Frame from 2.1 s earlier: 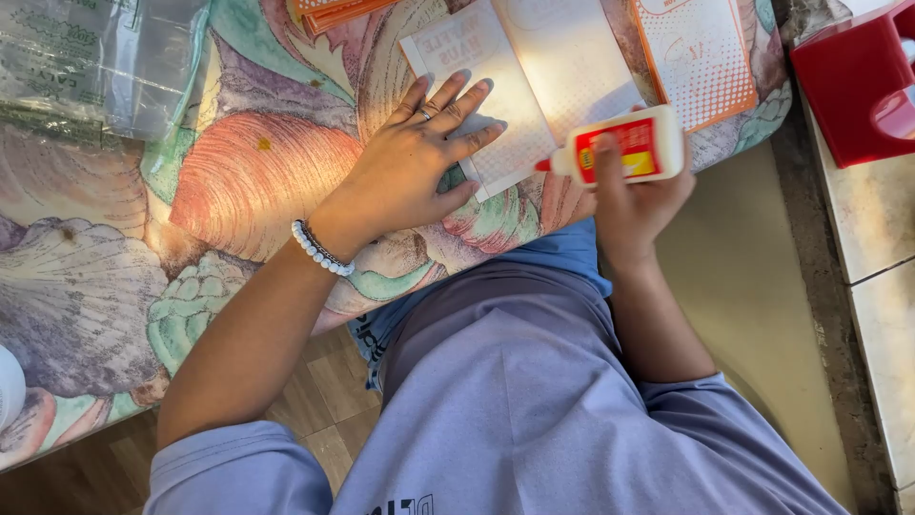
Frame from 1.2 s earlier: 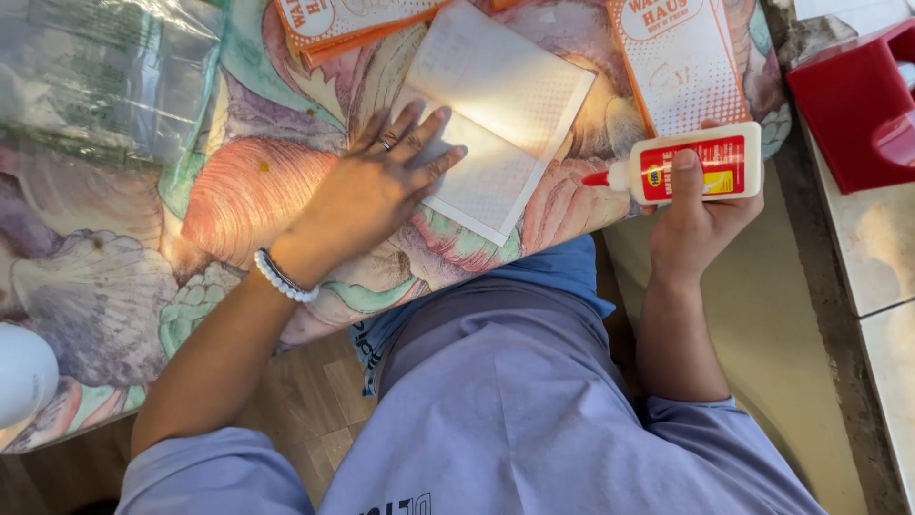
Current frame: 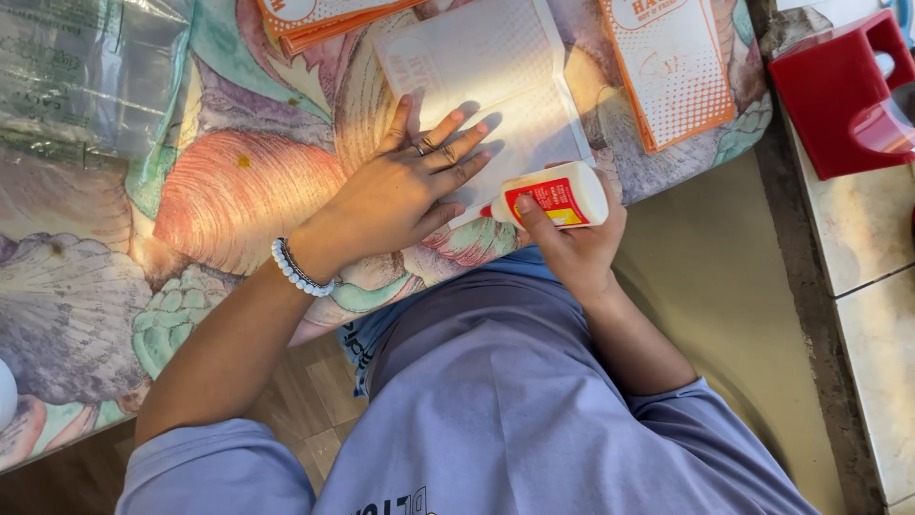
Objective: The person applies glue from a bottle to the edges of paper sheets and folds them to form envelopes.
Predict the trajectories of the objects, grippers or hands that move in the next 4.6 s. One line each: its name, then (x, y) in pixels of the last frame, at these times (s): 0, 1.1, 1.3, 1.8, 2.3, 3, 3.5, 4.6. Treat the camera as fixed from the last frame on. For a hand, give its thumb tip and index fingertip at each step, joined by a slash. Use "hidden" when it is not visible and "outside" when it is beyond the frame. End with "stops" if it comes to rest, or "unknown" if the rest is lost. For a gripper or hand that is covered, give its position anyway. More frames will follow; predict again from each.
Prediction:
white glue bottle: (550, 199) (513, 217) (577, 185) (582, 187) (596, 184) (679, 153) (781, 155) (887, 245)
printed paper envelope sheet: (486, 103) (480, 103) (476, 103) (474, 108) (476, 108) (483, 108) (486, 103) (506, 121)
left hand: (459, 204)/(490, 151) (460, 210)/(483, 158) (460, 210)/(483, 159) (455, 213)/(481, 160) (453, 213)/(482, 159) (455, 210)/(484, 159) (463, 203)/(463, 113) (453, 98)/(406, 62)
right hand: (524, 198)/(558, 173) (492, 212)/(529, 186) (568, 169)/(604, 162) (570, 172)/(603, 159) (583, 170)/(618, 159) (666, 136)/(706, 131) (779, 148)/(793, 132) (911, 211)/outside

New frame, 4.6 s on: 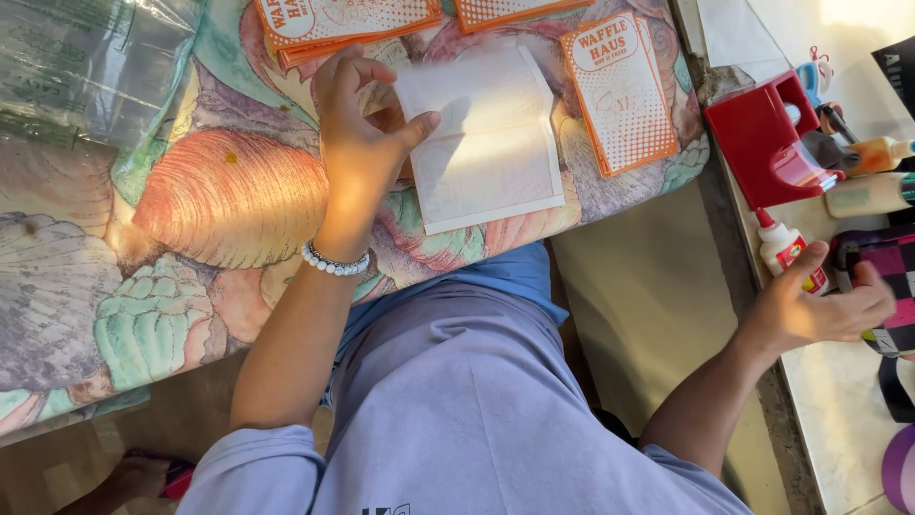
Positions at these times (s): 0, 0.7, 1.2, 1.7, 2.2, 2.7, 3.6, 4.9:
printed paper envelope sheet: (479, 140) (496, 179) (511, 187) (527, 212) (544, 216) (524, 227) (487, 209) (520, 195)
left hand: (432, 118)/(392, 82) (393, 188)/(403, 185) (475, 175)/(477, 162) (487, 245)/(449, 239) (506, 195)/(499, 181) (495, 181)/(489, 183) (515, 217)/(504, 161) (400, 169)/(397, 162)
right hand: (823, 241)/(856, 267) (674, 131)/(684, 95) (641, 161)/(664, 135) (532, 210)/(646, 105) (584, 201)/(731, 129) (553, 177)/(567, 151) (508, 194)/(558, 91) (613, 172)/(698, 108)

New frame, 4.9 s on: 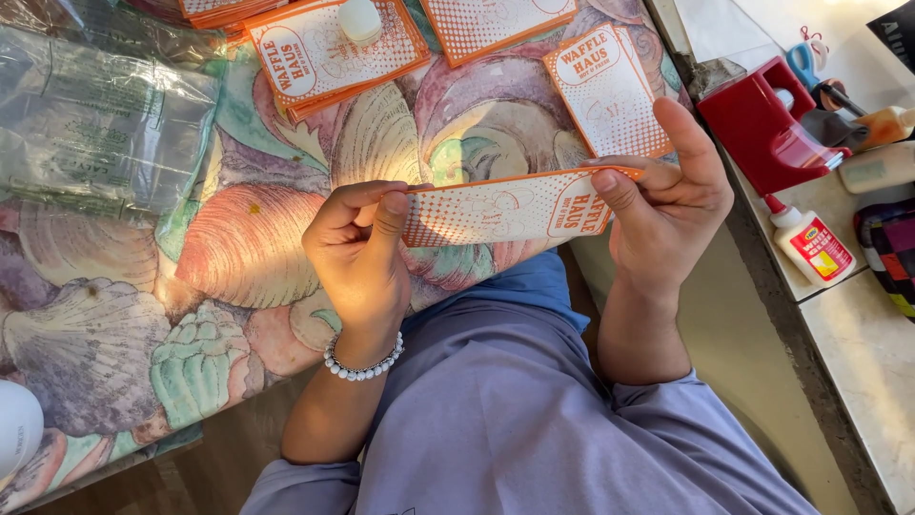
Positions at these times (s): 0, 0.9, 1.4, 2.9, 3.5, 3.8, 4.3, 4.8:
printed paper envelope sheet: (512, 206) (479, 212) (467, 228) (567, 149) (611, 111) (600, 129) (586, 92) (561, 109)
stack of orange-and-white envelopes: (606, 93) (606, 93) (606, 93) (606, 93) (603, 101) (597, 107) (604, 64) (566, 89)
left hand: (397, 196)/(394, 190) (467, 249)/(445, 196) (472, 261)/(450, 199) (507, 201)/(475, 166) (595, 105)/(562, 77) (575, 118)/(552, 83) (553, 99)/(543, 39) (537, 135)/(521, 74)
right hand: (600, 173)/(673, 103) (498, 154)/(491, 144) (444, 234)/(445, 184) (608, 202)/(637, 133) (636, 92)/(647, 111) (626, 105)/(613, 97) (593, 87)/(618, 37) (554, 143)/(565, 99)

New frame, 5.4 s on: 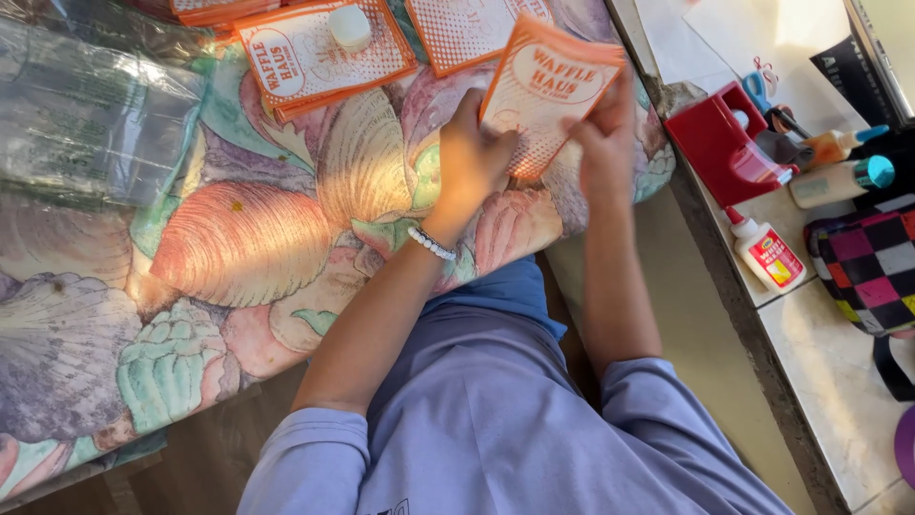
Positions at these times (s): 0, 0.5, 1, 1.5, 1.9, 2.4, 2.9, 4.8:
printed paper envelope sheet: (546, 103) (493, 22) (494, 28) (503, 45) (506, 35) (507, 37) (512, 30) (497, 53)
stack of orange-and-white envelopes: (549, 97) (492, 14) (493, 22) (501, 36) (506, 17) (504, 25) (511, 24) (495, 46)
left hand: (508, 135)/(497, 117) (462, 38)/outside (469, 37)/outside (462, 52)/outside (456, 47)/outside (461, 43)/(467, 20) (471, 10)/outside (473, 105)/(475, 4)
right hand: (563, 122)/(621, 63) (545, 15)/outside outside (533, 18)/outside (549, 21)/outside (543, 30)/outside (556, 11)/outside (484, 9)/outside

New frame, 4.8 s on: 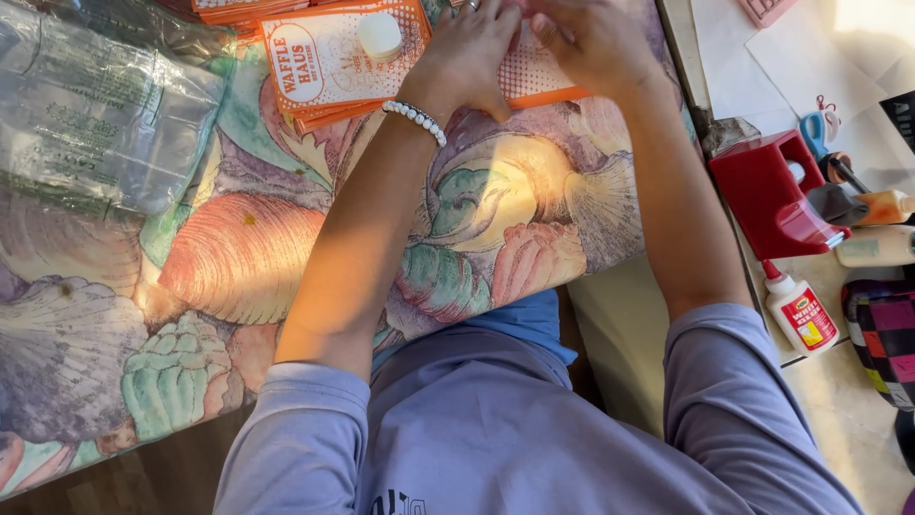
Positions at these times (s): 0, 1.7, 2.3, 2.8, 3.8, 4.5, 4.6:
printed paper envelope sheet: (538, 69) (545, 70) (566, 68) hidden hidden hidden hidden
stack of orange-and-white envelopes: (538, 69) (545, 67) (562, 66) (563, 63) (568, 55) (559, 62) (555, 64)
left hand: (505, 120)/(519, 12) (537, 85)/(531, 21) (542, 90)/(523, 15) (524, 15)/outside (533, 28)/outside (535, 128)/(545, 23) (535, 129)/(548, 21)
right hand: (530, 23)/(524, 4) (542, 41)/(518, 5) (534, 51)/(527, 23) unknown

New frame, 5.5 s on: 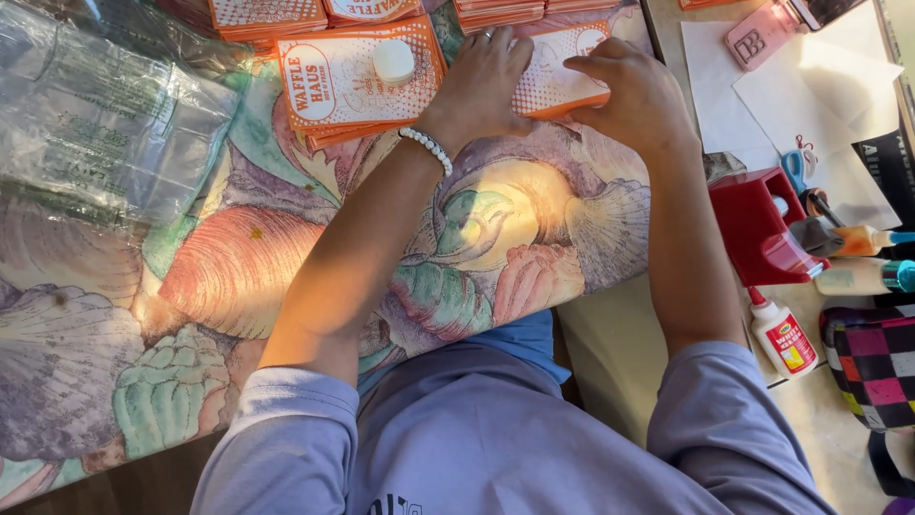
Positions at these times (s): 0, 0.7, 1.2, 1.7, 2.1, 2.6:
pile of folded Waffle Haus sheets: (360, 79) (360, 79) (360, 79) (369, 79) (393, 88) (385, 90)
left hand: (534, 130)/(524, 58) (534, 126)/(523, 66) (513, 116)/(527, 88) (380, 142)/(360, 99) (348, 89)/(351, 90) (323, 95)/(339, 103)
right hand: (570, 116)/(569, 64) (596, 97)/(578, 95) (593, 100)/(578, 91) (438, 121)/(424, 92) (439, 75)/(441, 70) (423, 97)/(393, 104)

